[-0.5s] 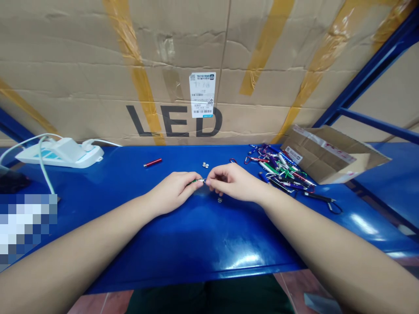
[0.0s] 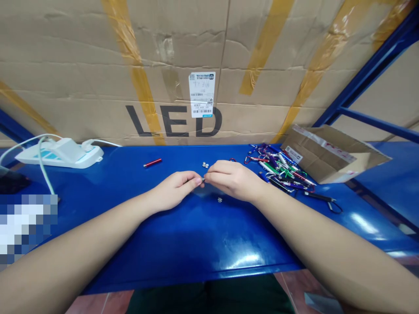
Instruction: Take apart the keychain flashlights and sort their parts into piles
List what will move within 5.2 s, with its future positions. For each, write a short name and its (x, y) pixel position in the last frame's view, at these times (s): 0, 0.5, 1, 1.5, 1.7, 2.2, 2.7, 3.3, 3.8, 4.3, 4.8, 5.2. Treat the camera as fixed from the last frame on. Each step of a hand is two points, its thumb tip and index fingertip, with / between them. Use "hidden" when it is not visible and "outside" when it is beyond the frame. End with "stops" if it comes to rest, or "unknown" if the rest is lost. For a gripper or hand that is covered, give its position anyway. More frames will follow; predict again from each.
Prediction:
green flashlight body: (197, 181) (196, 181) (191, 186) (190, 180) (191, 179) (200, 181) (200, 178) (185, 174) (182, 176) (184, 175) (185, 176) (200, 199)
silver end cap: (204, 180) (204, 180) (201, 183) (211, 179) (215, 182) hidden hidden (218, 182) stops
silver button batteries: hidden hidden hidden hidden hidden hidden (209, 182) hidden hidden (208, 169) stops
left hand: (203, 178)/(201, 188) (202, 183)/(198, 190) (203, 179)/(194, 194) (199, 181)/(199, 182) (198, 182)/(201, 179) (199, 181)/(205, 179) (197, 178)/(204, 176) (188, 175)/(191, 174) (186, 177)/(189, 176) (187, 178)/(190, 176) (191, 179)/(189, 178) (210, 206)/(197, 193)
right hand: (207, 181)/(207, 186) (201, 182)/(204, 181) (204, 187)/(203, 193) (215, 181)/(210, 183) (217, 182)/(213, 182) (203, 174)/(198, 179) (203, 178)/(201, 180) (215, 172)/(209, 173) (210, 171)/(204, 170) (212, 173)/(207, 168) (213, 172)/(208, 165) (207, 201)/(202, 199)

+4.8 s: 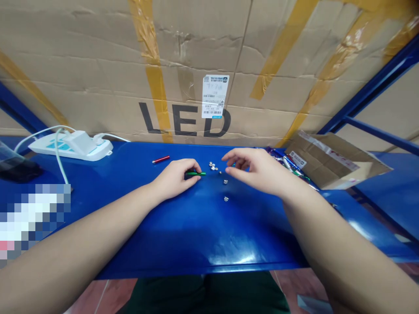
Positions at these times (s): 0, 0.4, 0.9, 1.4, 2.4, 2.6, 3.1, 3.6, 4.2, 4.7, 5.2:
green flashlight body: (196, 174) (222, 207) (246, 187) (267, 165) (217, 182) (215, 180) (182, 165) (167, 168) stops
red flashlight body: hidden hidden hidden hidden hidden hidden hidden hidden hidden (263, 160) (232, 171)
silver end cap: (226, 199) (226, 199) (226, 199) (226, 199) (226, 199) (226, 199) (227, 199) (226, 185) stops
left hand: (202, 177)/(200, 176) (225, 203)/(212, 191) unknown
right hand: (225, 171)/(220, 165) (221, 198)/(216, 196) (236, 170)/(238, 164) (242, 167)/(243, 164) (223, 182)/(221, 177) (226, 179)/(225, 181) (230, 199)/(230, 192) (230, 186)/(227, 186) (245, 169)/(243, 164) (261, 162)/(259, 161) (238, 164)/(237, 157)

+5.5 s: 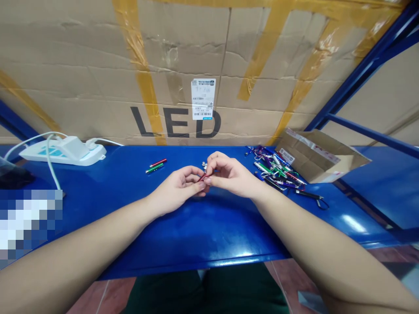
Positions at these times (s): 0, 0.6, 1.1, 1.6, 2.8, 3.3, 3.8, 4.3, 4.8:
red flashlight body: (202, 179) (194, 175) (192, 179) (192, 180) (190, 181) (190, 182) (189, 177) (187, 174) (195, 183)
silver end cap: hidden hidden hidden (202, 175) (199, 177) (199, 178) (197, 175) (189, 163) (198, 171)
red carabiner clip: (210, 172) (210, 169) (207, 176) (210, 175) (230, 161) (228, 170) (231, 166) stops
left hand: (210, 184)/(203, 178) (202, 178)/(203, 171) (198, 180)/(203, 173) (200, 181)/(201, 176) (198, 182)/(200, 177) (198, 183)/(200, 179) (195, 180)/(197, 175) (193, 169)/(191, 162) (200, 186)/(201, 182)
right hand: (204, 180)/(210, 176) (210, 174)/(210, 170) (207, 179)/(209, 180) (209, 177)/(209, 182) (234, 163)/(233, 163) (231, 173)/(231, 173) (234, 166)/(234, 165) (222, 166)/(223, 167) (208, 183)/(210, 189)

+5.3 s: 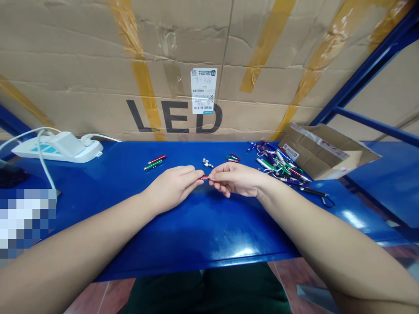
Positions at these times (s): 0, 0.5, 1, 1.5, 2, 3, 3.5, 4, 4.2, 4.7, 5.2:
red flashlight body: (203, 178) (200, 186) (201, 179) (200, 176) (200, 180) (199, 180) (194, 177) (195, 177) (198, 176) (202, 178) (194, 169)
silver end cap: (209, 178) (209, 186) (206, 178) (205, 176) (206, 180) (209, 178) (230, 179) stops
silver button batteries: hidden hidden hidden hidden hidden hidden hidden hidden hidden (213, 190) (211, 178)
left hand: (202, 181)/(204, 178) (203, 188)/(207, 192) (203, 177)/(203, 185) (202, 177)/(202, 184) (204, 182)/(203, 187) (200, 181)/(201, 186) (199, 180)/(200, 179) (198, 181)/(200, 176) (198, 179)/(201, 176) (196, 176)/(203, 176) (191, 169)/(197, 169)
right hand: (205, 179)/(210, 183) (204, 191)/(213, 194) (205, 181)/(209, 183) (208, 179)/(209, 182) (204, 183)/(210, 183) (209, 178)/(212, 177) (232, 182)/(232, 181) (227, 154)/(225, 157) (206, 165)/(198, 179) (204, 175)/(199, 184) (212, 169)/(209, 169)

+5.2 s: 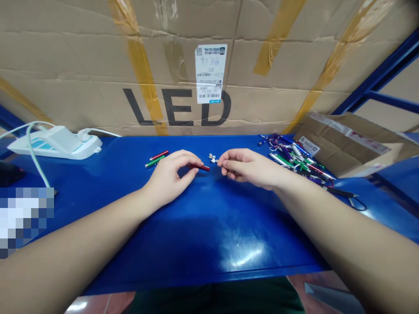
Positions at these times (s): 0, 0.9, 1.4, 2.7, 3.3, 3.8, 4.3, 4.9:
red flashlight body: (201, 167) (194, 169) (194, 170) (160, 155) (164, 153) (157, 152) stops
silver button batteries: (219, 177) (215, 160) stops
left hand: (198, 167)/(204, 167) (193, 170)/(200, 170) (193, 171)/(200, 170) (158, 163)/(160, 153) (166, 156)/(167, 147) (165, 153)/(158, 151) (166, 154)/(158, 151) (167, 153)/(162, 150)
right hand: (221, 167)/(218, 166) (220, 159)/(214, 160) (227, 155)/(217, 156) (250, 156)/(249, 156) (249, 158)/(245, 158) (277, 147)/(276, 147) (265, 149)/(260, 140) (268, 152)/(263, 147)

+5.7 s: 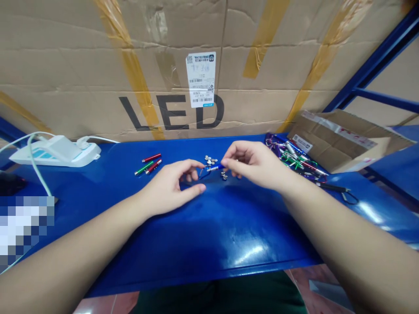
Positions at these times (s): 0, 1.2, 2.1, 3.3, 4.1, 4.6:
blue flashlight body: (219, 167) (193, 178) (196, 186) (189, 178) stops
blue carabiner clip: (204, 174) (211, 172) (214, 180) (237, 154) (234, 160) (234, 151)
left hand: (204, 184)/(204, 170) (205, 182)/(200, 176) (204, 185)/(210, 188) (202, 183)/(193, 182) stops
right hand: (219, 163)/(227, 164) (205, 172)/(212, 173) (217, 183)/(221, 186) (238, 159)/(245, 154) (236, 163)/(236, 164) (238, 154)/(236, 154)

